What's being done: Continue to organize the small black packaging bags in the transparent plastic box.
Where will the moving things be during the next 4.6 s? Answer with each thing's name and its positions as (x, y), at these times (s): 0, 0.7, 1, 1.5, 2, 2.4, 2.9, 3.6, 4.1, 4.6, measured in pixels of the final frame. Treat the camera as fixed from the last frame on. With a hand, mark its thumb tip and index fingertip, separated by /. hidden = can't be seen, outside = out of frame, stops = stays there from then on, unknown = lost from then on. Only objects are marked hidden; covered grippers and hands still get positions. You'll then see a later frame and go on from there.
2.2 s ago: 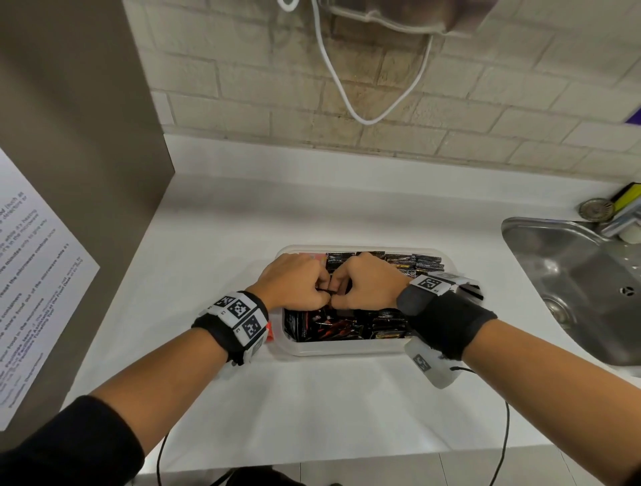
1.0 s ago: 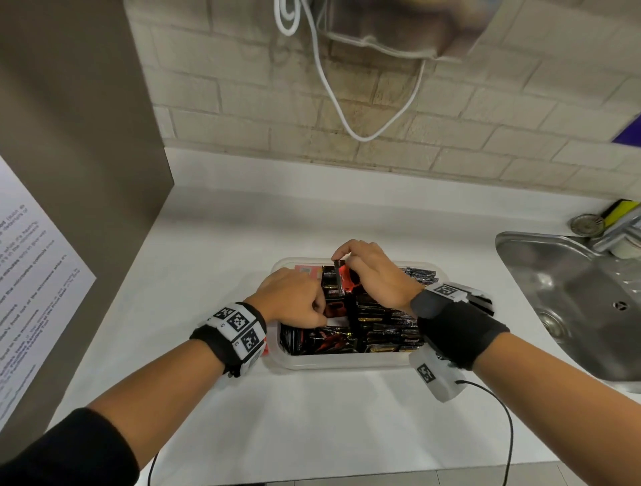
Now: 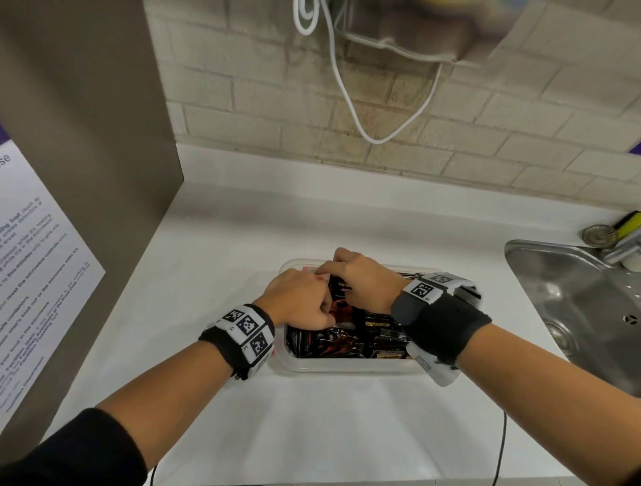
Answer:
small black coffee sachet: hidden hidden hidden hidden hidden hidden (332, 316) (341, 302) (338, 299) hidden
left hand: (333, 317)/(319, 319) (339, 320)/(330, 320) (335, 320)/(326, 318) (327, 318)/(322, 321) (327, 325)/(309, 325) (325, 323)/(305, 318) (323, 323)/(304, 319) (331, 322)/(311, 321) (334, 325)/(331, 324) (328, 325)/(309, 315)
right hand: (352, 289)/(317, 271) (350, 296)/(337, 241) (347, 303)/(335, 246) (339, 315)/(339, 310) (342, 321)/(337, 317) (344, 318)/(337, 317) (346, 323)/(338, 318) (344, 298)/(333, 289) (343, 295)/(327, 279) (339, 318)/(338, 325)

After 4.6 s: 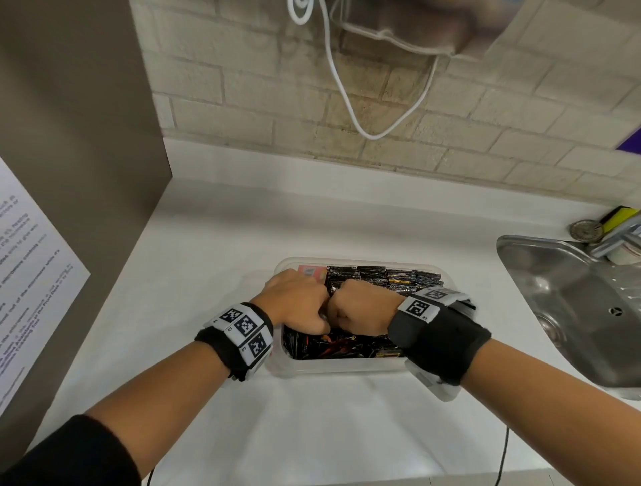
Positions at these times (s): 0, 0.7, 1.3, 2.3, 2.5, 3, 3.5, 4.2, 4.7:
small black coffee sachet: hidden hidden (331, 324) (336, 311) (332, 313) (332, 319) (334, 309) (338, 300) hidden
left hand: (325, 325)/(306, 315) (323, 324)/(311, 319) (324, 324)/(310, 318) (326, 322)/(318, 319) (323, 321)/(307, 317) (322, 323)/(309, 319) (325, 320)/(307, 315) (328, 319)/(311, 314) (326, 310)/(317, 311)
right hand: (336, 318)/(336, 325) (344, 324)/(340, 330) (333, 330)/(321, 317) (343, 305)/(339, 304) (338, 323)/(336, 318) (342, 330)/(336, 324) (344, 306)/(336, 298) (344, 317)/(334, 269) (345, 304)/(343, 251)

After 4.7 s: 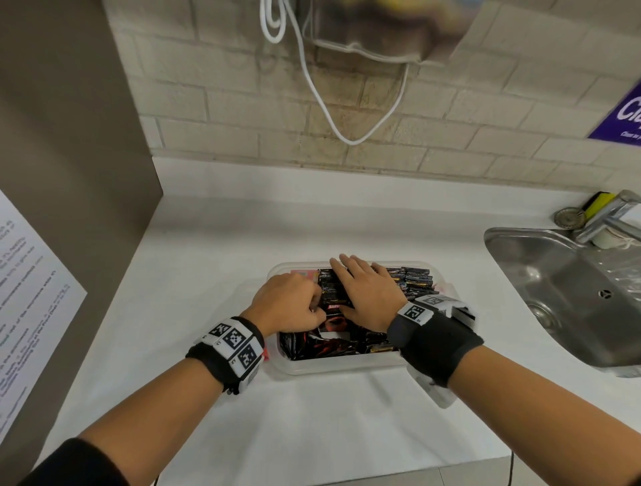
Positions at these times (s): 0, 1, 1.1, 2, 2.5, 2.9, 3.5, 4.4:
small black coffee sachet: hidden (330, 333) (333, 337) (341, 314) (349, 303) (336, 318) (339, 314) hidden
left hand: (320, 312)/(311, 313) (322, 330)/(331, 329) (320, 342)/(334, 338) (335, 306)/(347, 301) (355, 298)/(361, 280) (332, 307)/(333, 299) (340, 311)/(330, 304) (326, 314)/(325, 311)
right hand: (338, 304)/(332, 253) (346, 325)/(348, 307) (349, 330)/(346, 307) (358, 322)/(352, 299) (366, 311)/(370, 305) (357, 321)/(357, 290) (373, 345)/(358, 295) (370, 336)/(356, 288)

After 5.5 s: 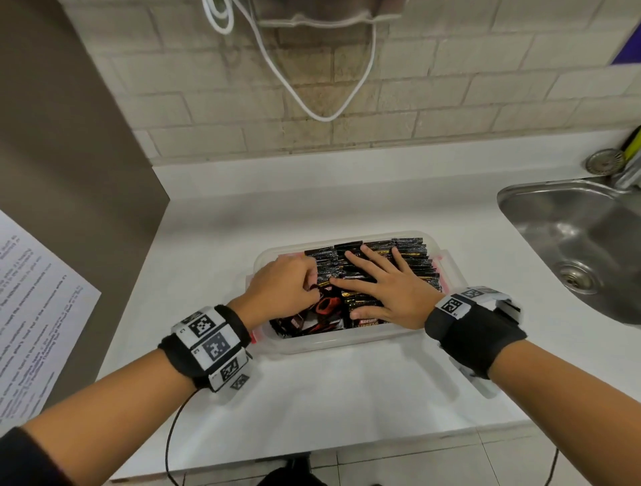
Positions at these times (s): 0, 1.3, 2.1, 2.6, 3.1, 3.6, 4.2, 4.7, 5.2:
small black coffee sachet: hidden (293, 298) (315, 292) (309, 292) (324, 294) hidden hidden hidden hidden
small black coffee sachet: hidden hidden hidden hidden hidden (298, 289) (317, 298) (332, 304) hidden
left hand: (317, 292)/(313, 289) (297, 279)/(293, 276) (308, 293)/(307, 287) (300, 286)/(314, 270) (319, 295)/(328, 282) (295, 317)/(304, 316) (301, 289)/(312, 287) (336, 300)/(334, 294) (318, 316)/(316, 325)

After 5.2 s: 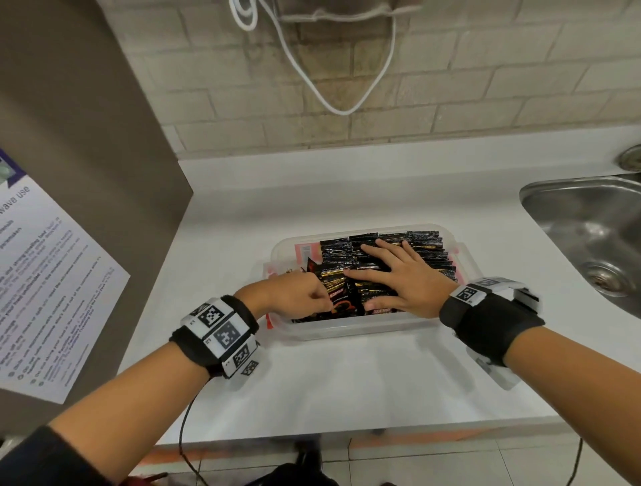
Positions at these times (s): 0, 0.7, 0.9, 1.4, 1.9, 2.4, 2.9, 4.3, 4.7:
small black coffee sachet: hidden (317, 301) (317, 293) (319, 293) (334, 297) (338, 289) hidden hidden hidden
left hand: (332, 303)/(330, 313) (329, 314)/(337, 306) (308, 303)/(332, 286) (304, 295)/(332, 280) (332, 283)/(322, 277) (351, 296)/(329, 277) (321, 307)/(331, 307) (307, 278)/(304, 272) (313, 271)/(324, 260)

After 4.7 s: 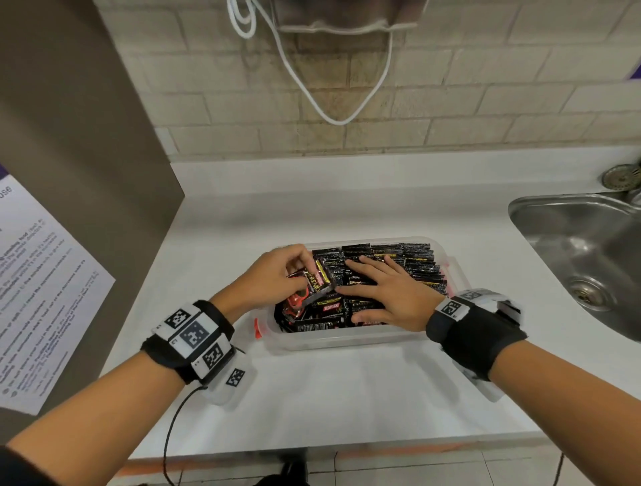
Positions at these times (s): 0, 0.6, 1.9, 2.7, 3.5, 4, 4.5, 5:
small black coffee sachet: (311, 287) (319, 303) (329, 312) hidden hidden hidden hidden hidden
small black coffee sachet: hidden hidden (304, 312) (314, 300) (335, 328) (321, 286) (323, 309) (329, 312)
left hand: (304, 281)/(316, 270) (321, 314)/(318, 290) (305, 291)/(317, 296) (302, 291)/(295, 288) (341, 338)/(332, 341) (316, 300)/(336, 256) (323, 326)/(335, 295) (331, 314)/(331, 303)
right hand: (354, 316)/(336, 288) (355, 315)/(337, 284) (354, 317)/(333, 282) (354, 315)/(337, 288) (356, 312)/(335, 283) (355, 314)/(336, 284) (354, 316)/(341, 274) (353, 310)/(340, 278)

